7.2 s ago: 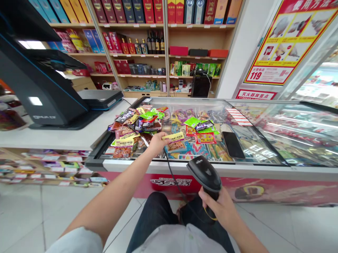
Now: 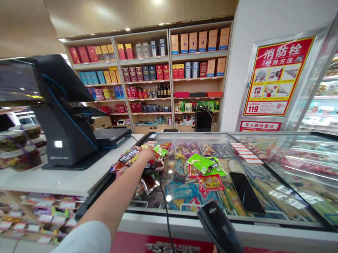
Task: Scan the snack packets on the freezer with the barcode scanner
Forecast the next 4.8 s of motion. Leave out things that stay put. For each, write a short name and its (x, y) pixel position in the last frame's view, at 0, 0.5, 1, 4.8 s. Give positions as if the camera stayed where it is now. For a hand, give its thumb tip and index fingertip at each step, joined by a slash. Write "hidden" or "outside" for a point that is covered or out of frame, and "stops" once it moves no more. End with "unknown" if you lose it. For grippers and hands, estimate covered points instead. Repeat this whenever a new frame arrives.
red and yellow snack packet: hidden (154, 151) (164, 173) (212, 197)
left hand: (157, 163)/(154, 152) (156, 154)/(152, 154) (165, 172)/(163, 172) (146, 167)/(157, 161)

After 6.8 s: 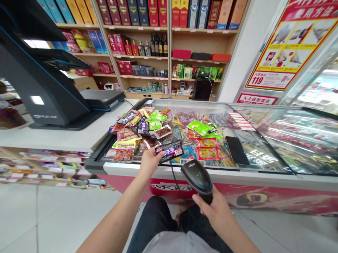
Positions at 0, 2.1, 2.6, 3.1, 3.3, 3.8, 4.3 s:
black barcode scanner: (198, 179) hidden hidden (213, 180) (216, 178) (205, 179) (199, 177)
black and purple snack packet: (170, 150) (207, 144) stops
black and purple snack packet: (162, 131) (162, 131) (164, 130) (165, 125) (162, 133) (165, 146) (169, 151)
left hand: (167, 152)/(164, 151) (189, 134)/(185, 131) (164, 140)/(160, 133) (162, 127)/(160, 127) (164, 139)/(160, 137) (165, 148)/(161, 149) (169, 155)/(162, 152)

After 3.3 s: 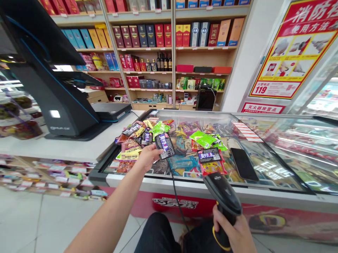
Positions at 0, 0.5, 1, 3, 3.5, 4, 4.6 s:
black barcode scanner: (222, 195) (210, 196) (203, 194) hidden hidden (220, 195) (212, 196)
black and purple snack packet: (165, 145) (167, 158) (172, 163) (197, 159) stops
black and purple snack packet: hidden (161, 144) (161, 144) (161, 144) (162, 146) (175, 137) (179, 163)
left hand: (167, 151)/(163, 148) (168, 161)/(165, 161) (172, 167)/(166, 164) (178, 147)/(182, 145) (162, 143)/(170, 144) (167, 135)/(167, 130) (174, 164)/(166, 162)
right hand: (215, 209)/(215, 221) (203, 214)/(207, 221) (199, 213)/(200, 211) unknown

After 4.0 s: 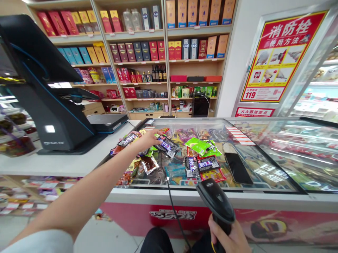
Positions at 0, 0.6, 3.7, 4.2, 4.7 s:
black barcode scanner: (215, 202) (208, 204) hidden hidden (211, 204)
black and purple snack packet: (168, 146) (171, 172) (201, 142) stops
black and purple snack packet: (143, 149) (143, 149) (143, 149) (148, 148) (158, 153)
left hand: (162, 144)/(161, 139) (169, 173)/(161, 172) (140, 151)/(151, 144) (147, 146)/(148, 143) (156, 153)/(153, 150)
right hand: (208, 218)/(214, 234) (203, 226)/(206, 227) unknown

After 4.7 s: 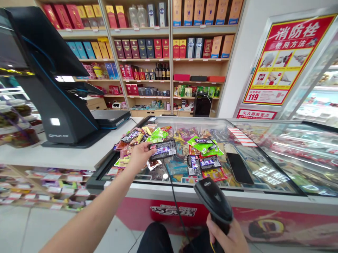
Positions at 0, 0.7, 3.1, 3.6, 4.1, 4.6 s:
black barcode scanner: (213, 201) (199, 203) hidden hidden (212, 210) (199, 209)
black and purple snack packet: (163, 150) (170, 170) (209, 159) stops
black and purple snack packet: (142, 148) (142, 148) (142, 148) (146, 151) (165, 169) (169, 177)
left hand: (160, 150)/(156, 147) (165, 171)/(162, 167) (137, 143)/(126, 146) (144, 147)/(141, 150) (166, 165)/(162, 164) (170, 173)/(167, 172)
right hand: (206, 219)/(210, 231) (195, 223)/(196, 217) unknown

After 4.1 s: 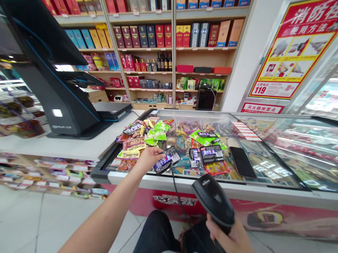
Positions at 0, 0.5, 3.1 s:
black barcode scanner: (213, 200) (200, 199) hidden
black and purple snack packet: (166, 160) (171, 169) (187, 147)
left hand: (168, 157)/(164, 156) (172, 165)/(169, 164) unknown
right hand: (208, 219)/(209, 221) (194, 218)/(196, 217) unknown

